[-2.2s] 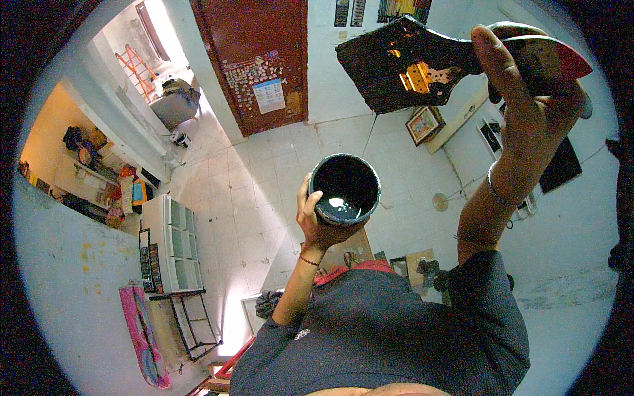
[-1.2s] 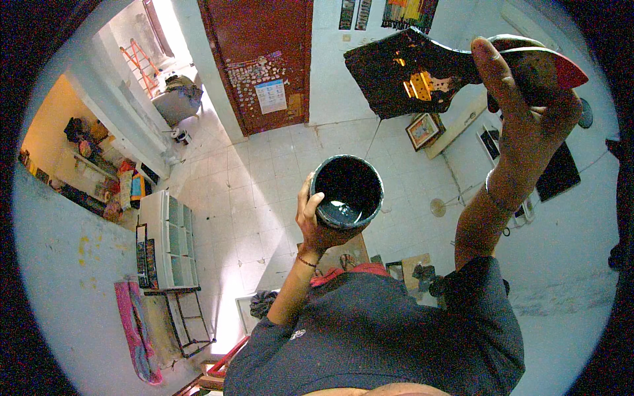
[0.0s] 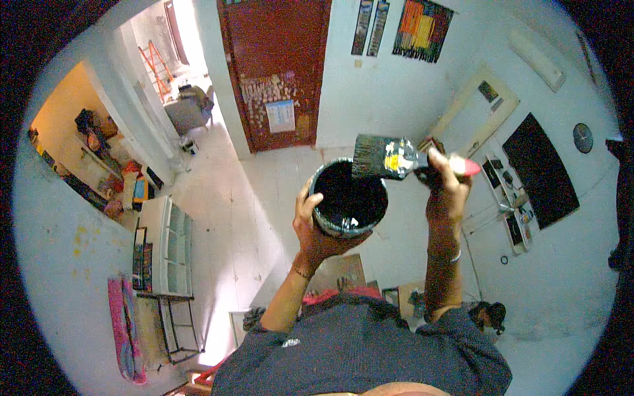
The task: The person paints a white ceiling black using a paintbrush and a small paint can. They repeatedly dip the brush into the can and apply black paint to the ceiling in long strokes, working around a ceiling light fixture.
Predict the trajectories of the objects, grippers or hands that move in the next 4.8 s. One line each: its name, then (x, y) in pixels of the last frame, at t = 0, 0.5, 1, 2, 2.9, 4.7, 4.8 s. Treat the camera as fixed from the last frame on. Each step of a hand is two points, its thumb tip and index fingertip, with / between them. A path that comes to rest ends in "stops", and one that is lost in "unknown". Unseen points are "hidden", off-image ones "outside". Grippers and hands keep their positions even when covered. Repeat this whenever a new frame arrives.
paintbrush with red-tipped handle: (416, 160) (417, 191) (449, 206) (487, 238) hidden hidden hidden
small black paint can: (348, 198) (361, 205) (391, 207) (444, 227) (404, 174) (391, 126) (392, 127)
left hand: (366, 226)/(323, 194) (382, 228)/(350, 191) (399, 242)/(373, 196) (446, 259)/(435, 211) (406, 204)/(386, 154) (403, 154)/(369, 112) (403, 155)/(369, 112)
right hand: (437, 155)/(435, 159) (433, 190)/(429, 193) (474, 200)/(474, 223) (491, 236)/(501, 242) unknown

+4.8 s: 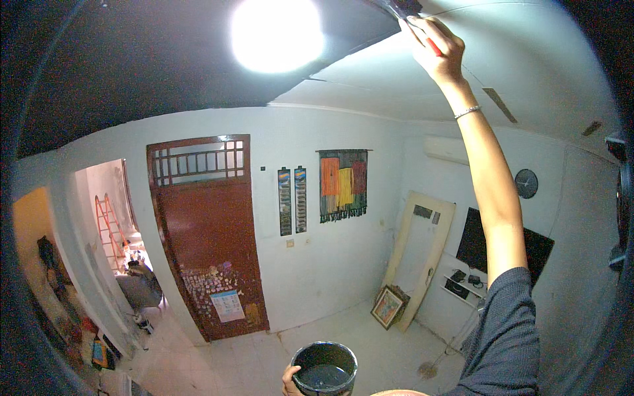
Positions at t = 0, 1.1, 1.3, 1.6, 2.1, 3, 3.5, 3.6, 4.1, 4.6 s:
paintbrush with red-tipped handle: (411, 20) (444, 33) (424, 32) (407, 28) (437, 22) (442, 26) (434, 24) (409, 41) (533, 41) (478, 17)
small black paint can: (324, 370) (331, 367) (330, 367) (328, 366) (332, 362) (326, 366) (329, 366) (331, 367) (339, 365) (338, 364)
left hand: (344, 391)/(296, 364) (348, 389)/(302, 361) (348, 389)/(302, 362) (346, 389)/(300, 363) (349, 387)/(303, 359) (344, 392)/(299, 364) (345, 393)/(300, 366) (347, 393)/(302, 366) (352, 391)/(311, 365) (351, 393)/(309, 364)
right hand: (412, 33)/(413, 26) (442, 42)/(446, 37) (431, 44)/(434, 38) (415, 42)/(416, 33) (445, 32)/(446, 25) (443, 44)/(444, 39) (426, 45)/(427, 34) (411, 56)/(409, 48) (517, 40)/(524, 44) (479, 33)/(482, 35)

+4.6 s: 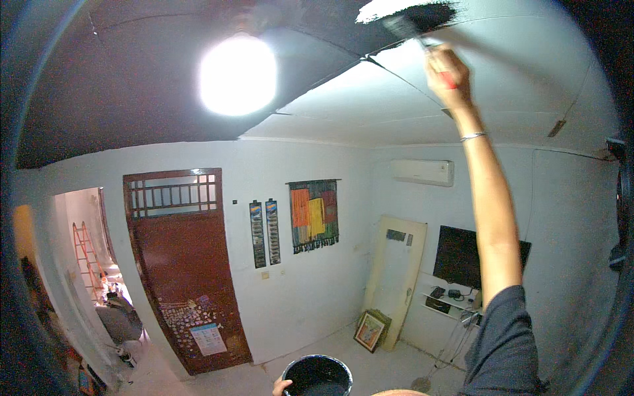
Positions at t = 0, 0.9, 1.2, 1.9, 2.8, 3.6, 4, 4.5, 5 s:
paintbrush with red-tipped handle: (424, 45) (460, 26) (449, 19) (459, 17) (391, 48) (371, 29) outside (431, 10) (347, 48)
small black paint can: (316, 379) (316, 389) (317, 388) hidden (325, 394) (313, 395) (323, 395) outside outside
right hand: (425, 61)/(427, 62) (458, 33)/(459, 28) (447, 22)/(451, 27) (449, 17)/(455, 23) (392, 54)/(391, 49) (380, 50)/(377, 44) outside/(497, 9) (431, 21)/(436, 18) (359, 58)/(355, 51)

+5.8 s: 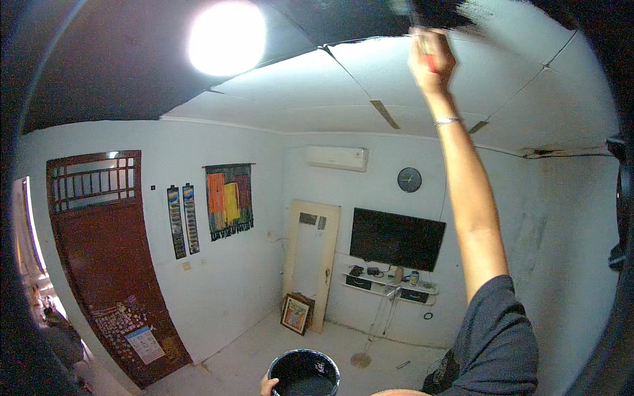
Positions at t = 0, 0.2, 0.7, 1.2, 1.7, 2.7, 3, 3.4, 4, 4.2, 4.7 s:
paintbrush with red-tipped handle: (417, 30) (508, 52) (341, 33) (501, 265) (495, 362) (511, 361) (514, 361) (514, 364) (534, 370) stops
small black paint can: (303, 376) (302, 374) (308, 391) outside (468, 385) (486, 389) (488, 390) (495, 391) (502, 391) stops
left hand: outside/(272, 379) outside/(273, 378) outside/(277, 395) outside outside/(459, 389) outside/(479, 390) outside/(481, 391) outside/(488, 392) outside/(495, 390) stops
right hand: (411, 39)/(415, 35) (494, 44)/(498, 51) (343, 49)/(342, 46) (514, 264)/(513, 267) (494, 362)/(497, 355) (514, 353)/(517, 349) (524, 347)/(525, 346) (526, 348)/(526, 350) (535, 366)/(540, 358) (533, 375)/(537, 368) (534, 373)/(537, 369)

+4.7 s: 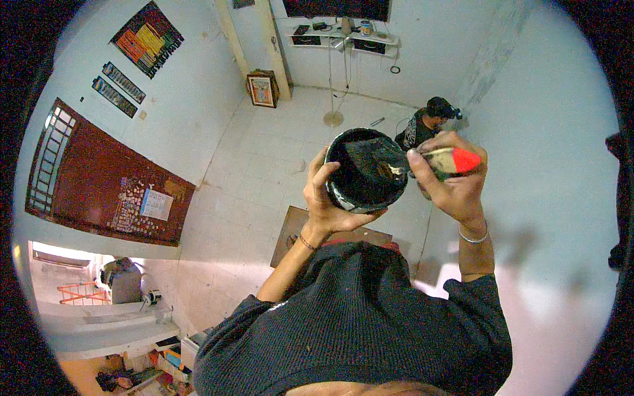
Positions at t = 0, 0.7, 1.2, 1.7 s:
paintbrush with red-tipped handle: (408, 162) (410, 170) (401, 134) hidden
small black paint can: (366, 171) (364, 181) (338, 176) (242, 166)
left hand: (380, 206)/(341, 161) (378, 214)/(339, 171) (358, 211)/(306, 171) (285, 197)/(217, 168)
right hand: (409, 158)/(420, 153) (409, 158)/(420, 155) (417, 137)/(416, 128) unknown

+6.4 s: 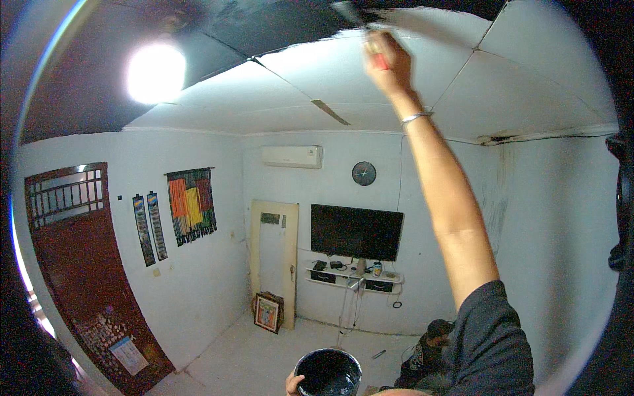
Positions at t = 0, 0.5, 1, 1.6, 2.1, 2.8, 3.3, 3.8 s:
paintbrush with red-tipped handle: (367, 33) (384, 16) (450, 43) (321, 358) (312, 385) (339, 359) (353, 337) (357, 321)
small black paint can: hidden hidden (322, 373) (298, 379) (313, 391) stops
right hand: (362, 47)/(367, 39) (380, 19)/(382, 16) (444, 44)/(451, 47) (322, 355)/(326, 343) (310, 389)/(306, 379) (342, 358)/(345, 346) (356, 329)/(364, 315) (370, 306)/(374, 292)

